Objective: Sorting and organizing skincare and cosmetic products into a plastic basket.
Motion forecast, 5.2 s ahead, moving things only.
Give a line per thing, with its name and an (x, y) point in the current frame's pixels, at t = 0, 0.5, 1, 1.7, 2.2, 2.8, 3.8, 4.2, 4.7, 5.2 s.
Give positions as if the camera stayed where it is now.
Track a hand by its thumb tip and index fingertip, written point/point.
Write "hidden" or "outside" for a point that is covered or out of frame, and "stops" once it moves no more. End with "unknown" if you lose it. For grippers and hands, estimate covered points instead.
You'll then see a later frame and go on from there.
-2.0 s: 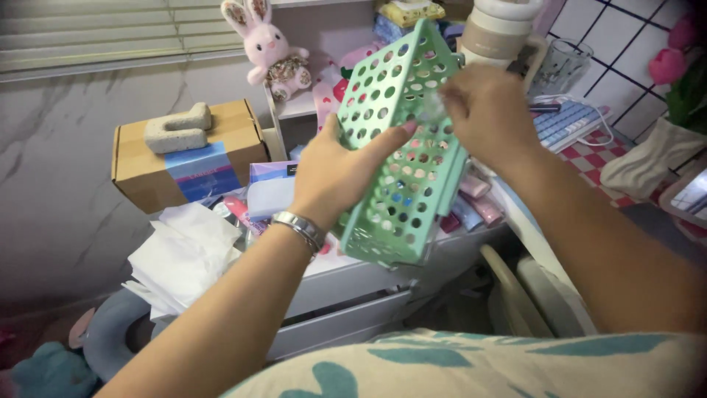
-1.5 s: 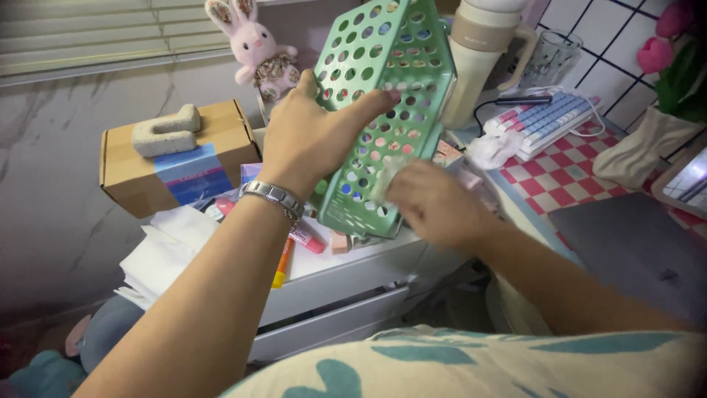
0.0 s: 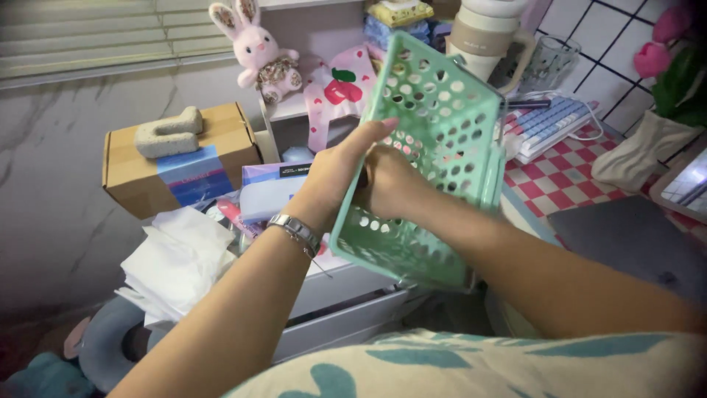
green perforated plastic basket: (425, 160) (427, 144) (501, 149) (626, 185) (699, 253) (632, 196) (320, 126) (177, 152) (93, 142) (111, 134)
small crumpled white wipe: hidden hidden (464, 160) (697, 239) outside hidden hidden hidden hidden hidden
blue and white tissue pack: (274, 192) (274, 192) (274, 192) (274, 192) (274, 192) (274, 192) (274, 192) (274, 192) (289, 192) (279, 196)
left hand: (382, 127)/(388, 150) (376, 109)/(391, 122) (459, 112)/(463, 131) (624, 161)/(566, 162) (706, 215)/(659, 223) (618, 157)/(609, 180) (277, 125)/(293, 136) (115, 162)/(158, 168) (64, 144)/(113, 150) (73, 140)/(108, 145)
right hand: (347, 193)/(345, 178) (402, 209)/(394, 201) (460, 161)/(461, 154) outside outside outside/(705, 238) (371, 147)/(370, 126) (263, 132)/(260, 147) (318, 217)/(306, 157) (305, 220)/(278, 159)

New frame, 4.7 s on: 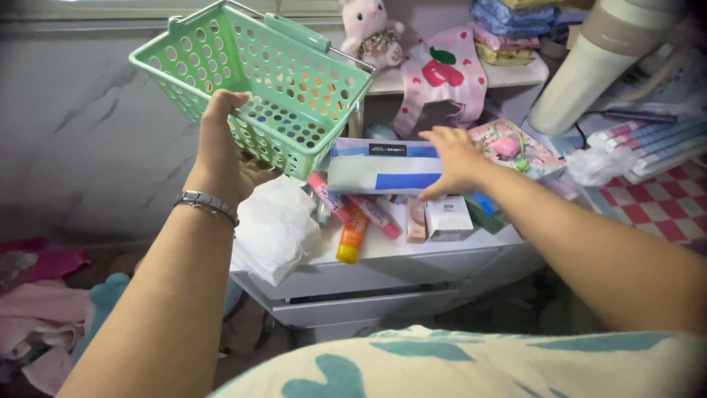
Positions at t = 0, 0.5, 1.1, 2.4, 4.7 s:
green perforated plastic basket: (256, 94) (268, 88) (312, 63) (345, 78) (288, 63)
blue and white tissue pack: (384, 168) (374, 170) (483, 103) (499, 104) (499, 104)
left hand: (241, 93)/(265, 103) (247, 90)/(257, 98) (306, 69)/(311, 73) (328, 74)/(283, 101) (235, 74)/(245, 74)
right hand: (424, 199)/(421, 135) (407, 200)/(387, 133) (497, 145)/(523, 81) (415, 104)/(406, 101) unknown

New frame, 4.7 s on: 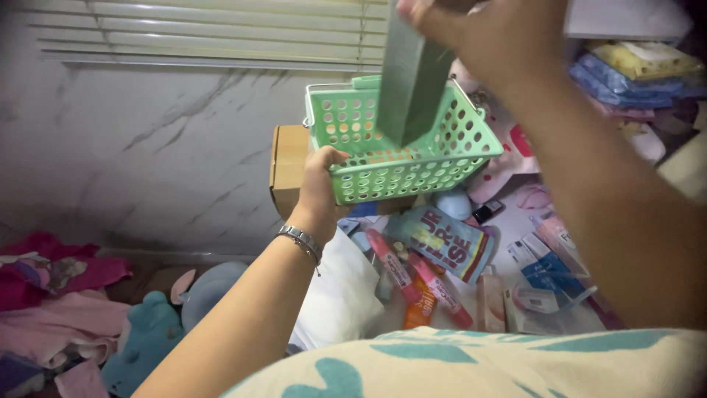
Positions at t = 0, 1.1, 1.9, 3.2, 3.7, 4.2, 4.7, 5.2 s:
green perforated plastic basket: (398, 144) (408, 155) (405, 178) (345, 214) (388, 225) (395, 232) (398, 233) (327, 212)
tall pale green Anua box: hidden (366, 99) (363, 131) (311, 189) (344, 194) (350, 196) (362, 195) (284, 182)
orange sunscreen tube with yellow cap: (421, 305) (421, 305) (421, 305) (446, 182) (379, 168) (374, 189) (363, 190) (300, 174)
left hand: (340, 154)/(346, 149) (351, 159)/(367, 165) (330, 185)/(342, 191) (277, 240)/(294, 239) (301, 243)/(311, 243) (311, 246)/(329, 245) (318, 242)/(332, 245) (247, 235)/(281, 226)

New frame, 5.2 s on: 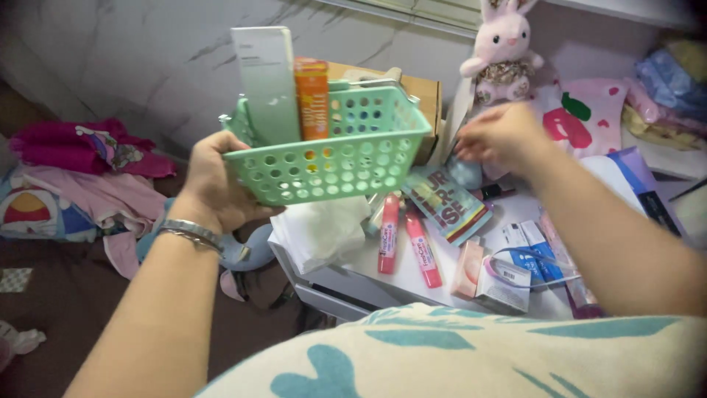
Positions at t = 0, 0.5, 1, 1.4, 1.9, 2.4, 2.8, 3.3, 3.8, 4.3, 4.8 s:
green perforated plastic basket: (326, 146) (303, 141) (326, 132) (369, 153) (414, 180) (426, 200) (429, 190) (442, 174) (446, 177) (466, 200) (473, 204)
tall pale green Anua box: (267, 88) (240, 83) (269, 67) (320, 83) (373, 103) (395, 121) (391, 115) (404, 101) (409, 102) (433, 119) (445, 120)
orange sunscreen tube with yellow cap: (314, 107) (290, 103) (315, 93) (360, 113) (409, 134) (428, 152) (430, 146) (452, 135) (456, 137) (467, 161) (486, 149)
slim pale pink box: (467, 270) (467, 270) (467, 270) (467, 269) (546, 99) (444, 180) (453, 176) (483, 164) (487, 168) (500, 172) (513, 175)
small white carton: (504, 283) (504, 283) (504, 283) (504, 283) (504, 283) (504, 283) (504, 283) (514, 319) (693, 248) (544, 168) (453, 199)
blue and white lanyard strap: (530, 269) (530, 269) (530, 269) (530, 269) (530, 269) (530, 269) (530, 269) (566, 296) (586, 311) (603, 371) (603, 371)
left hand: (245, 144)/(283, 149) (217, 141)/(257, 144) (244, 128)/(287, 134) (288, 135)/(327, 149) (332, 156)/(355, 166) (348, 168)/(361, 181) (348, 162)/(374, 179) (363, 150)/(392, 166) (368, 153)/(394, 167) (394, 148)/(404, 171) (391, 158)/(412, 178)
right hand: (463, 132)/(461, 135) (396, 229)/(390, 211) (471, 262)/(490, 254) (484, 250)/(509, 236) (572, 87)/(589, 74) (439, 171)/(468, 178) (572, 144)/(580, 147) (500, 333)/(485, 277) (664, 256)/(644, 169) (544, 171)/(541, 117) (452, 187)/(443, 183)

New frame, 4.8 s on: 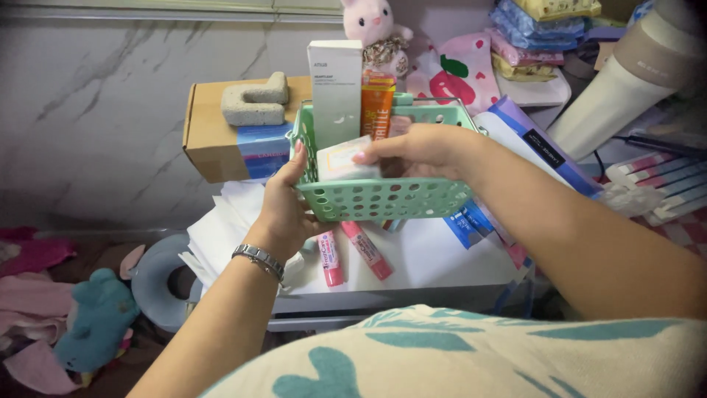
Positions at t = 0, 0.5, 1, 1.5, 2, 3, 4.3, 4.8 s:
green perforated plastic basket: (387, 168) (393, 171) (382, 169) (368, 141) (449, 135) (543, 139) (450, 111) (562, 113)
blue and white tissue pack: (536, 146) (536, 146) (536, 146) (536, 146) (620, 157) outside outside outside
tall pale green Anua box: (336, 97) (347, 104) (332, 105) (304, 84) (395, 73) (510, 62) (407, 40) (533, 32)
orange sunscreen tube with yellow cap: (377, 113) (385, 127) (378, 127) (350, 103) (438, 94) (547, 92) (449, 64) (570, 65)
slim pale pink box: (400, 126) (409, 133) (402, 134) (379, 118) (465, 113) (571, 118) (477, 84) (594, 92)
small white carton: (349, 161) (342, 182) (336, 176) (334, 156) (447, 146) (578, 143) (472, 120) (608, 116)
pink floral FreshCare box with pink charm: (497, 227) (497, 227) (497, 227) (497, 227) (497, 227) (497, 227) (537, 172) outside
left hand: (297, 148)/(326, 162) (298, 150)/(330, 166) (301, 156)/(330, 169) (291, 149)/(318, 149) (374, 137)/(389, 141) (474, 121)/(474, 129) (389, 108)/(396, 114) (490, 97)/(490, 106)
right hand: (362, 158)/(355, 157) (360, 189)/(362, 196) (367, 168)/(365, 179) (531, 177)/(580, 107) (549, 194)/(605, 132) outside (533, 218)/(566, 158) outside

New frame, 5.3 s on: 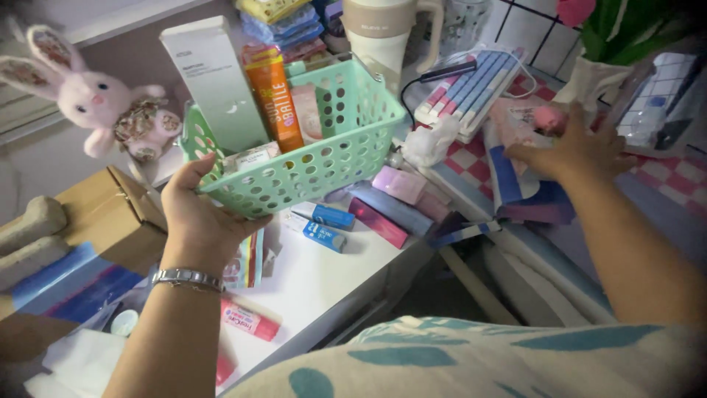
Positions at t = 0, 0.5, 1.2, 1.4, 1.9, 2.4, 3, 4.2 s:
green perforated plastic basket: (296, 142) (204, 162) (201, 234) (214, 247) (243, 267) (256, 266) (202, 272) (222, 261)
tall pale green Anua box: (215, 88) (102, 122) (92, 214) (110, 227) (142, 230) (152, 210) (94, 236) (113, 223)
orange sunscreen tube with yellow cap: (275, 99) (176, 123) (161, 206) (179, 221) (230, 267) (233, 260) (165, 240) (186, 231)
slim pale pink box: (307, 113) (218, 130) (203, 208) (214, 220) hidden hidden (203, 246) (223, 235)
small white carton: (252, 159) (166, 188) (161, 276) (172, 289) (197, 297) (209, 293) (156, 310) (174, 298)
pink floral FreshCare box with pink charm: (538, 133) (474, 142) (474, 142) (474, 142) (474, 142) (474, 142) (474, 142) hidden
lilac bottle with purple cap: (399, 184) (399, 184) (367, 184) (349, 146) (157, 239) (120, 280) (89, 286) (109, 273)
light blue tube: (392, 208) (392, 208) (392, 208) (392, 208) (392, 208) (392, 208) (392, 208) (284, 115)
left hand: (205, 159)/(239, 158) (113, 199)/(157, 180) (109, 302)/(136, 284) (124, 319)/(149, 302) (118, 306)/(163, 298) (134, 302)/(163, 302) (69, 327)/(128, 306) (101, 315)/(151, 295)
right hand: (509, 157)/(576, 103) (473, 127)/(505, 95) (378, 194)/(383, 171) (351, 154)/(361, 132) (184, 235)/(168, 192) (155, 255)/(157, 223) (323, 172)/(335, 166) (304, 100)/(305, 97)

